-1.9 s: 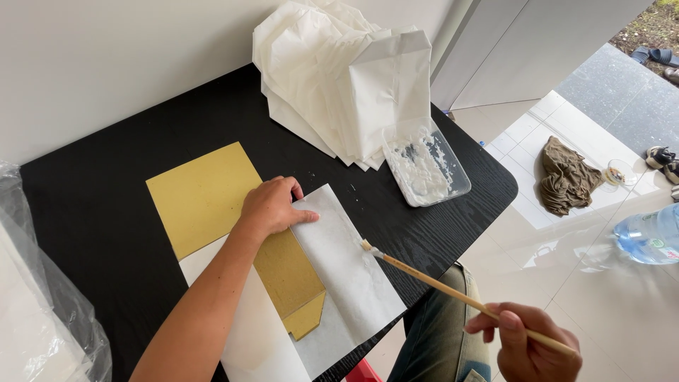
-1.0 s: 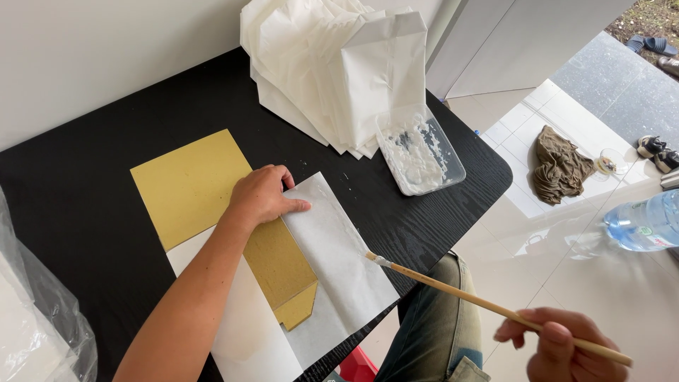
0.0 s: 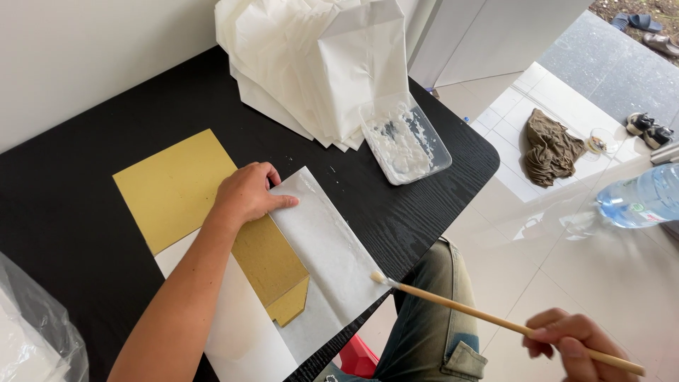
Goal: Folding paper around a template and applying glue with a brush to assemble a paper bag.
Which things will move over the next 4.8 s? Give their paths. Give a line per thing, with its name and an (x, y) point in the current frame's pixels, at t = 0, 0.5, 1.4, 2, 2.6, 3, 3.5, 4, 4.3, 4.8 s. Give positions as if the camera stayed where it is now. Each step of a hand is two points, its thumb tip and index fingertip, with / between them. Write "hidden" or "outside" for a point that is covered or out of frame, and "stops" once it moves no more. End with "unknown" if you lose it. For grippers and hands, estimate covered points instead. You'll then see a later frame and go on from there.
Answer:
long wooden glue brush: (507, 324) (508, 309) (488, 173) (500, 227) (505, 308) (499, 302) (505, 302) (514, 310) (533, 311) (543, 318)
white paper sheet folded into a bag: (316, 279) (318, 278) (318, 236) (320, 261) (319, 274) stops
left hand: (297, 201)/(275, 189) (297, 201)/(276, 189) (280, 185)/(275, 196) (290, 185)/(275, 190) (284, 181)/(275, 188) stops
right hand: (562, 334)/(536, 341) (567, 319)/(540, 325) (529, 191)/(509, 189) (570, 242)/(555, 240) (584, 308)/(550, 313) (578, 311)/(545, 312) (587, 309)/(547, 311) (591, 307)/(556, 313) (623, 316)/(581, 319) (628, 311)/(587, 323)

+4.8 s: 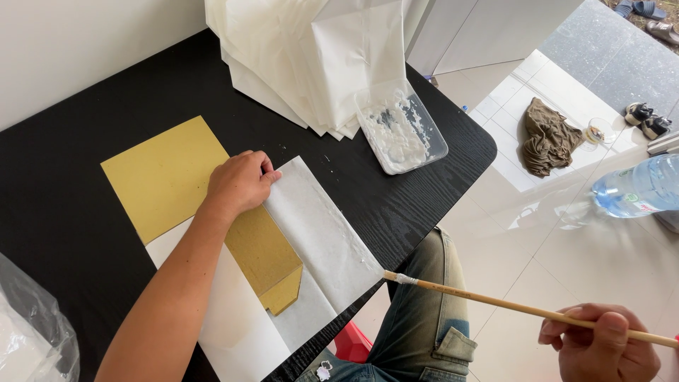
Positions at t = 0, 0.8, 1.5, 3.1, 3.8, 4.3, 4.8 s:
long wooden glue brush: (533, 311) (512, 291) (488, 270) (504, 283) (453, 163) stops
white paper sheet folded into a bag: (311, 267) (311, 268) (311, 263) (313, 263) (312, 230) (312, 239) (302, 248)
left hand: (275, 172)/(267, 180) (277, 172)/(268, 182) (276, 172)/(267, 179) (276, 172)/(267, 179) (266, 169)/(260, 180) (260, 169)/(253, 180) (219, 165)/(233, 142)
right hand: (615, 305)/(575, 317) (594, 301)/(559, 299) (575, 273)/(538, 274) (574, 277)/(541, 285) (476, 184)/(469, 170) unknown

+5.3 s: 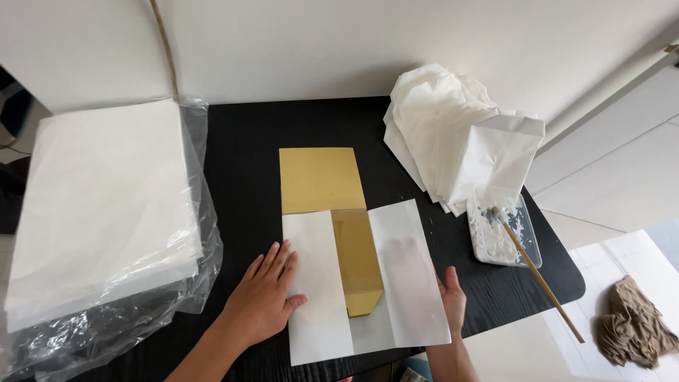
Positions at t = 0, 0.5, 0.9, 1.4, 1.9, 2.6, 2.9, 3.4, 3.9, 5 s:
white paper sheet folded into a bag: (390, 284) (335, 288) (337, 289) (338, 292) (339, 293) (338, 301) (340, 306) (343, 306) (342, 305) (334, 274)
yellow cardboard template: (331, 206) (331, 206) (331, 206) (331, 206) (331, 206) (330, 235) (336, 241) (339, 238) (339, 232) (331, 211)
left hand: (304, 296)/(295, 254) (328, 323)/(301, 245) (335, 316)/(309, 252) (328, 305)/(310, 259) (340, 358)/(307, 257) (307, 381)/(305, 300) outside/(305, 299) outside/(299, 317) (318, 380)/(319, 323) (321, 299)/(324, 281)
right hand: (451, 270)/(421, 262) (407, 256)/(379, 242) (346, 267)/(343, 246) (330, 263)/(324, 232) (345, 330)/(349, 283) (378, 316)/(370, 288) (386, 355)/(384, 307) outside/(389, 324) (377, 363)/(366, 315) (360, 295)/(351, 273)

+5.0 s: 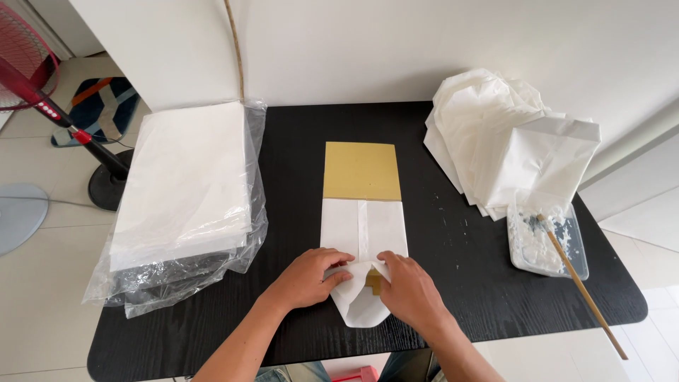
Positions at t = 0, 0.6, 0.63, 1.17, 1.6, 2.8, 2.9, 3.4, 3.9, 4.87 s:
white paper sheet folded into a bag: (363, 255) (365, 246) (365, 247) (363, 234) (363, 230) (362, 232) (363, 232) (362, 228) (363, 227) (361, 245)
yellow cardboard template: (363, 193) (363, 187) (363, 188) (367, 177) (371, 177) (371, 177) (372, 176) (371, 174) (365, 172) (361, 186)
left hand: (349, 274)/(353, 261) (354, 255)/(353, 254) (355, 253)/(353, 254) (359, 226)/(352, 232) (364, 223)/(362, 222) (349, 219)/(358, 209) (346, 222)/(352, 214) (358, 214)/(351, 224) (356, 212)/(351, 222) (343, 264)/(348, 238)
right hand: (386, 278)/(380, 257) (387, 262)/(381, 253) (385, 259)/(380, 252) (372, 232)/(376, 237) (372, 231)/(374, 238) (370, 234)/(370, 240) (373, 234)/(371, 242) (371, 220)/(372, 230) (370, 216)/(376, 226) (376, 264)/(376, 244)

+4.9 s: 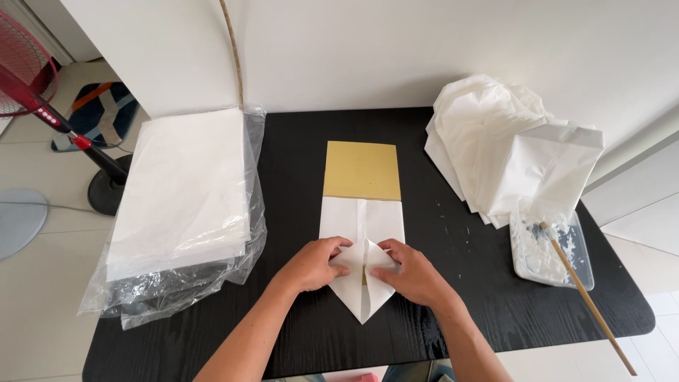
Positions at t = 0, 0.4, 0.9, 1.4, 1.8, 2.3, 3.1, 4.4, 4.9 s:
left hand: (344, 272)/(348, 245) (361, 267)/(351, 234) (360, 293)/(357, 253) (363, 296)/(357, 253) (363, 319)/(356, 257) (375, 321)/(365, 259) (360, 278)/(349, 254) (349, 231)/(348, 219) (349, 287)/(344, 250)
right hand: (378, 272)/(377, 251) (373, 258)/(379, 241) (370, 256)/(373, 243) (369, 276)/(370, 245) (361, 280)/(370, 244) (372, 313)/(374, 275) (359, 266)/(360, 234) (357, 233)/(361, 231) (353, 228)/(364, 234)

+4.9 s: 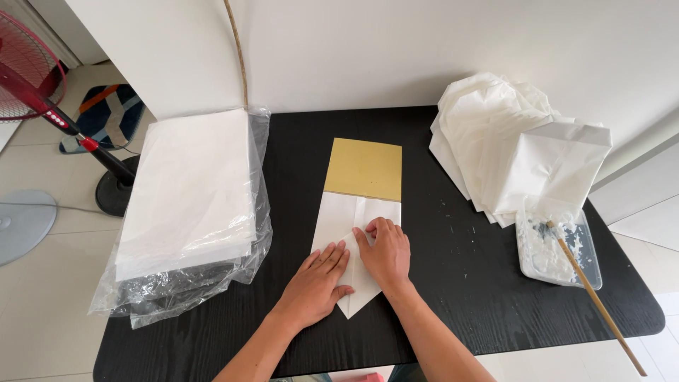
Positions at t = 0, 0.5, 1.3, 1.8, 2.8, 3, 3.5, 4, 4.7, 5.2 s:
white paper sheet folded into a bag: (355, 249) (355, 253) (355, 279) (355, 283) (350, 276) (349, 276) (349, 278) (350, 277) (348, 269) (345, 261)
yellow cardboard template: (363, 190) (354, 191) (349, 212) (347, 216) (341, 210) (339, 212) (338, 212) (338, 212) (345, 205) (350, 200)
left hand: (354, 288)/(349, 251) (367, 308)/(365, 268) (346, 294)/(334, 260) (337, 288)/(333, 274) (342, 308)/(346, 288) (348, 316)/(348, 286) (353, 321)/(352, 289) (356, 325)/(352, 287) (338, 276)/(338, 259) (328, 272)/(331, 249)
right hand: (357, 230)/(369, 235) (352, 230)/(368, 234) (372, 312)/(379, 282) (372, 288)/(378, 276) (368, 293)/(364, 289) (361, 292)/(366, 289) (358, 299)/(363, 279) (366, 304)/(354, 283) (426, 298)/(422, 296) (613, 328)/(614, 312)

